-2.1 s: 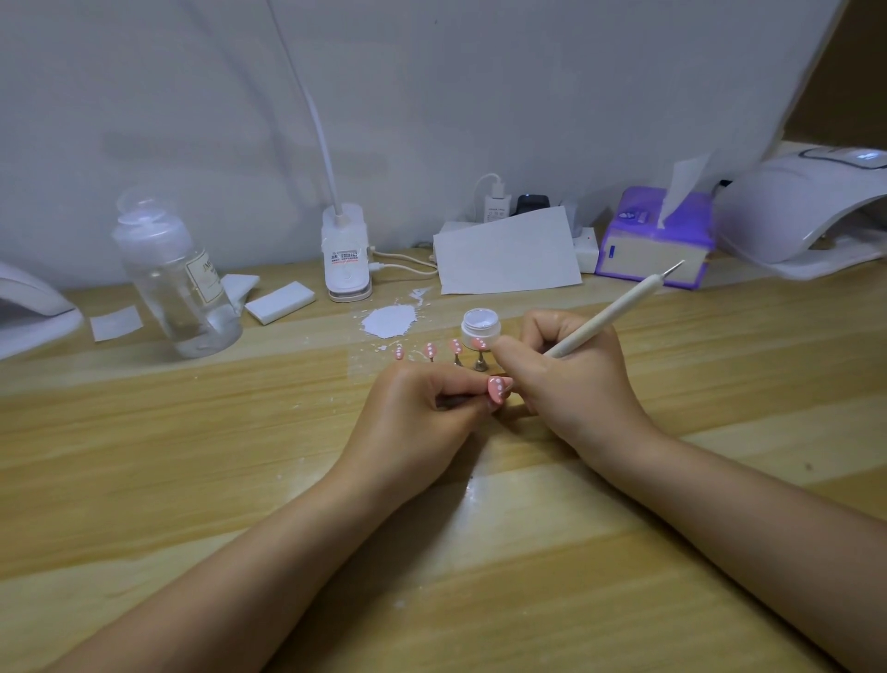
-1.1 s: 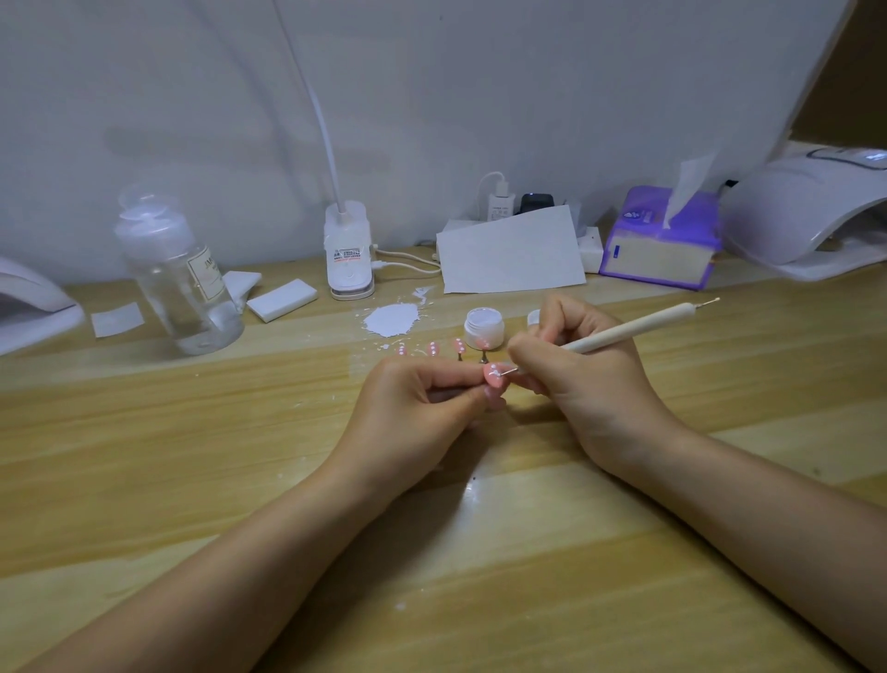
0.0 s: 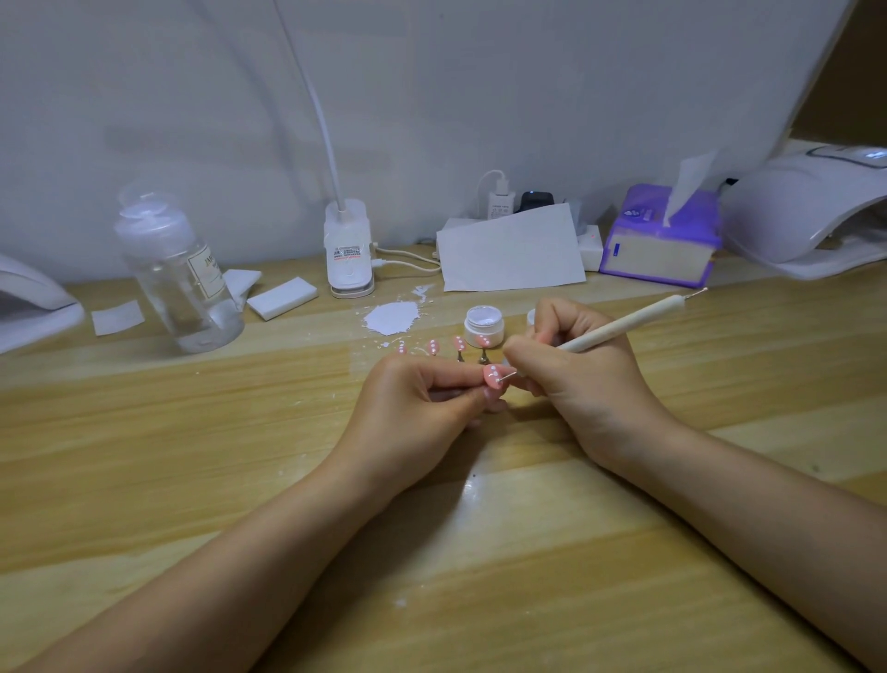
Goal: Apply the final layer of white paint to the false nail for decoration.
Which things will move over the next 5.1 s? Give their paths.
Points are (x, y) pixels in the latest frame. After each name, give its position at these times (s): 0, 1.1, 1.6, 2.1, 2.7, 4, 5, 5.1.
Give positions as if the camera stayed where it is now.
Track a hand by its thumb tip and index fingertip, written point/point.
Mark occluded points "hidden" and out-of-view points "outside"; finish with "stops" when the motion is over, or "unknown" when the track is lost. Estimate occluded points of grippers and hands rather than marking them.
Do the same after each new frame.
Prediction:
cream dotting pen: (608, 330) (608, 331) (608, 332) (605, 331) (607, 332) (507, 252) (613, 332) (613, 331)
right hand: (496, 354)/(542, 364) (496, 352)/(542, 366) (493, 353)/(545, 362) (492, 353)/(544, 362) (496, 350)/(547, 359) (463, 276)/(486, 290) (495, 352)/(534, 373) (494, 351)/(536, 371)

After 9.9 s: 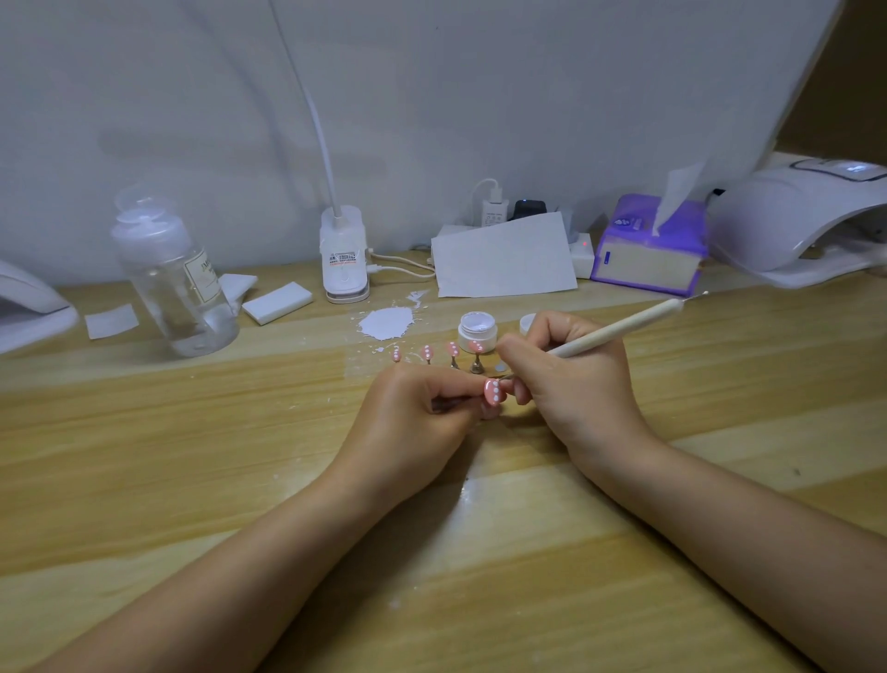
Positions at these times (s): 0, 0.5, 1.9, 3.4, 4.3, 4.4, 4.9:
right hand: (491, 341)/(533, 369) (483, 342)/(529, 369) (485, 351)/(527, 373) stops

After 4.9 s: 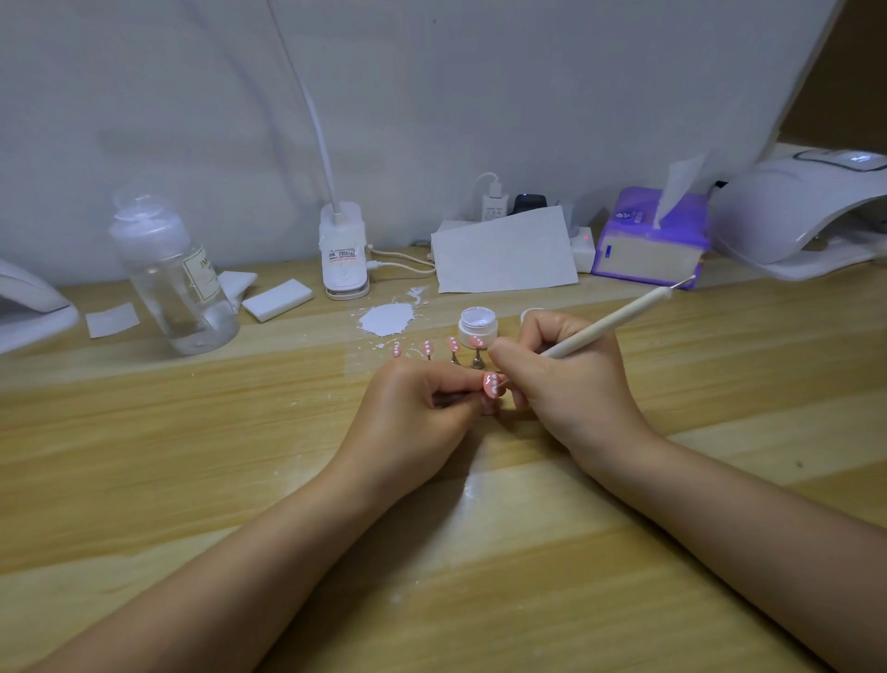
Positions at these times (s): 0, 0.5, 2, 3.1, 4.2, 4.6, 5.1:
cream dotting pen: (599, 327) (603, 327) (606, 327) (663, 318) (593, 357) (605, 354) (595, 368)
pink false nail on metal peg: (492, 384) (492, 387) (494, 386) (491, 375) (503, 344) (506, 342) (530, 317)
wooden nail holder with pink false nails: (455, 361) (455, 361) (455, 361) (455, 361) (455, 361) (461, 365) (500, 325)
left hand: (482, 395)/(512, 380) (481, 398)/(513, 386) (485, 397)/(513, 386) (491, 383)/(514, 380) (443, 379)/(415, 295) (428, 376)/(430, 323) (445, 355)/(447, 296)
right hand: (486, 351)/(525, 372) (487, 346)/(528, 367) (491, 338)/(531, 365) (563, 250)/(520, 318) (491, 346)/(536, 325) (595, 316)/(571, 300) (574, 338)/(537, 292)

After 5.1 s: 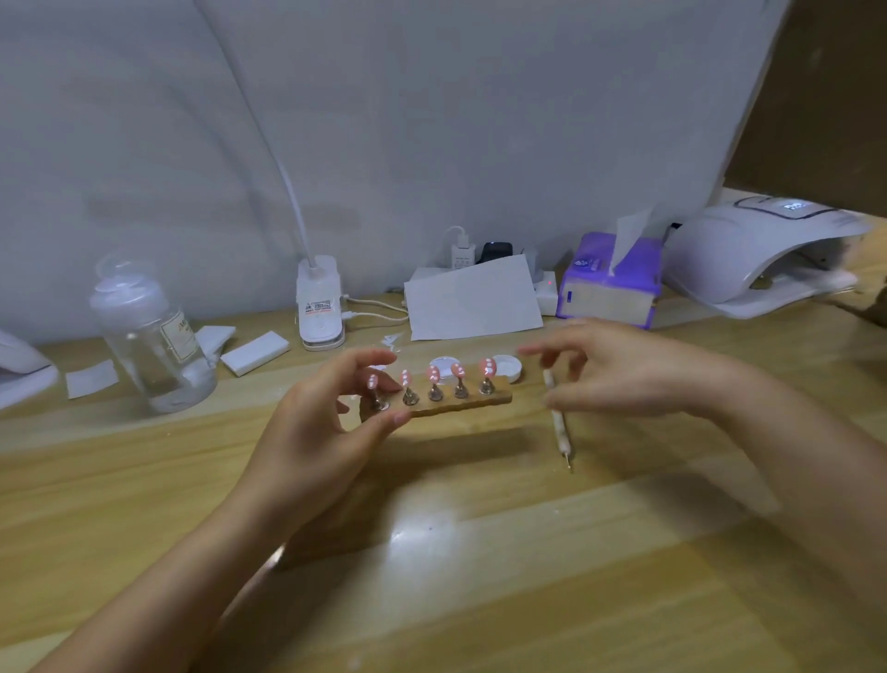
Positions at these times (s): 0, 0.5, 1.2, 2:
pink false nail on metal peg: (488, 370) (614, 331) hidden hidden
wooden nail holder with pink false nails: (435, 402) (596, 313) (864, 274) (805, 281)
left hand: (408, 411)/(405, 358) (522, 351)/(532, 287) (732, 410)/(759, 365) (729, 422)/(732, 362)
right hand: (530, 389)/(496, 344) (608, 367)/(623, 349) (855, 295)/outside (845, 286)/(840, 297)

